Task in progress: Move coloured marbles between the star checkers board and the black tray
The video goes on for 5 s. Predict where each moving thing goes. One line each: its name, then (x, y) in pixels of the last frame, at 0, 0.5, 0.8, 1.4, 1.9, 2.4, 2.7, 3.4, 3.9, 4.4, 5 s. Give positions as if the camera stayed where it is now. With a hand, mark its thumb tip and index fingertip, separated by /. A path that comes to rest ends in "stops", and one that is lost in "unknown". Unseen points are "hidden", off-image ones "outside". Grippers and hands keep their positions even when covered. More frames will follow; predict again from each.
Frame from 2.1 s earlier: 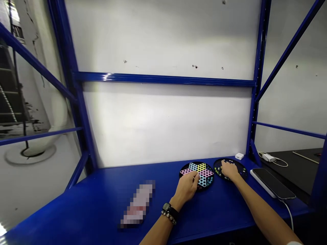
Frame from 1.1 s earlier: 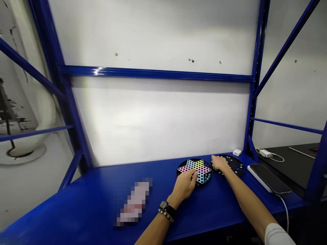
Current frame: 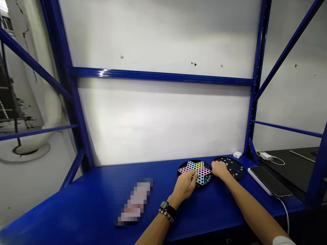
star checkers board: (195, 173) (195, 173) (195, 173) (198, 183) (199, 186) stops
left hand: (197, 172)/(196, 181) (197, 172)/(196, 181) (197, 178)/(197, 178) (197, 190)/(199, 191) (199, 185)/(198, 190) (200, 183)/(198, 189) stops
right hand: (214, 167)/(213, 166) (213, 165)/(213, 166) (215, 157)/(214, 160) (212, 157)/(211, 160) (196, 168)/(196, 169) (200, 169)/(198, 169) (202, 166)/(200, 165) (211, 159)/(209, 159) (229, 177)/(231, 173) (228, 171)/(226, 170) (217, 173)/(218, 173)

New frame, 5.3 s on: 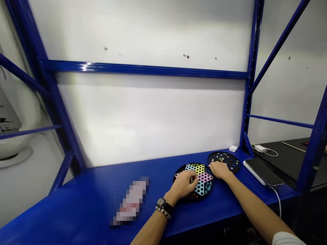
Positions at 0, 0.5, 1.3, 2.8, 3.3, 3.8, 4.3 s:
right hand: (210, 165)/(211, 168) (208, 163)/(211, 167) (217, 167)/(224, 169) (223, 157)/(224, 158) (218, 153)/(220, 156) (215, 150)/(218, 154) unknown

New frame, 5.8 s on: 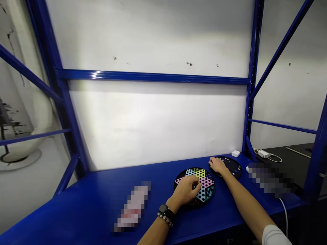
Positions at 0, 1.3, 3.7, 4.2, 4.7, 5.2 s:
left hand: (200, 183)/(198, 190) (200, 183)/(198, 189) (195, 177)/(190, 187) (181, 166)/(182, 168) (181, 176)/(184, 175) (179, 175)/(180, 177)
right hand: (210, 162)/(210, 163) (232, 152)/(229, 155) (176, 176)/(176, 176) (187, 160)/(182, 162) (196, 153)/(192, 158) (230, 163)/(230, 160)

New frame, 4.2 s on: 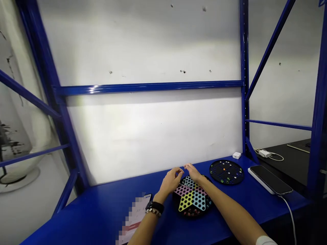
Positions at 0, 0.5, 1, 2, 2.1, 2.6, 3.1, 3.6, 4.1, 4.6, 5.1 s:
left hand: (182, 173)/(183, 175) (183, 183)/(186, 182) (181, 182)/(182, 184) (185, 183)/(186, 185) (185, 183)/(186, 186) (186, 184)/(186, 186) (185, 183)/(186, 186) (183, 178)/(184, 181) stops
right hand: (187, 166)/(183, 169) (196, 158)/(192, 164) (232, 165)/(232, 162) (214, 178)/(219, 179) (211, 178)/(217, 180) (207, 174)/(212, 178) (206, 174)/(211, 179) (205, 174)/(210, 179) (207, 173)/(211, 179) (220, 159)/(218, 165) (211, 167)/(213, 167)

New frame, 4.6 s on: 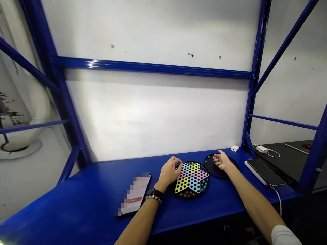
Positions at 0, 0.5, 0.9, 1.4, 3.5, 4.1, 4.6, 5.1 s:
left hand: (181, 163)/(182, 165) (181, 164)/(182, 167) (181, 164)/(182, 167) (176, 164)/(177, 164) (163, 157)/(167, 158) (164, 157)/(168, 159) (167, 158)/(171, 161) (167, 158)/(171, 161)
right hand: (218, 150)/(215, 155) (208, 157)/(210, 157) (203, 160)/(205, 162) (207, 157)/(209, 158) (169, 169)/(164, 172) (170, 183)/(169, 181) (212, 157)/(212, 157) unknown

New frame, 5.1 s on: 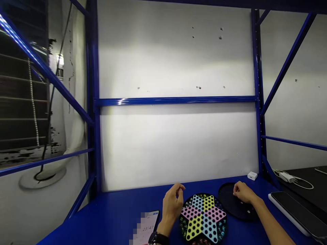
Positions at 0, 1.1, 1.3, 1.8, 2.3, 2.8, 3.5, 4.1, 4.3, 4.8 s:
round black tray lid with printed game face: (240, 201) (240, 201) (240, 201) (218, 186) (205, 221) (206, 217) (207, 217) (206, 217) (207, 216) (214, 180)
left hand: (180, 188)/(184, 192) (180, 189)/(184, 193) (181, 189)/(185, 193) (185, 186)/(188, 184) (193, 202)/(192, 198) (193, 201)/(193, 196) (193, 203)/(192, 197) (192, 201)/(189, 202) (192, 199)/(189, 199) (186, 193)/(186, 195)

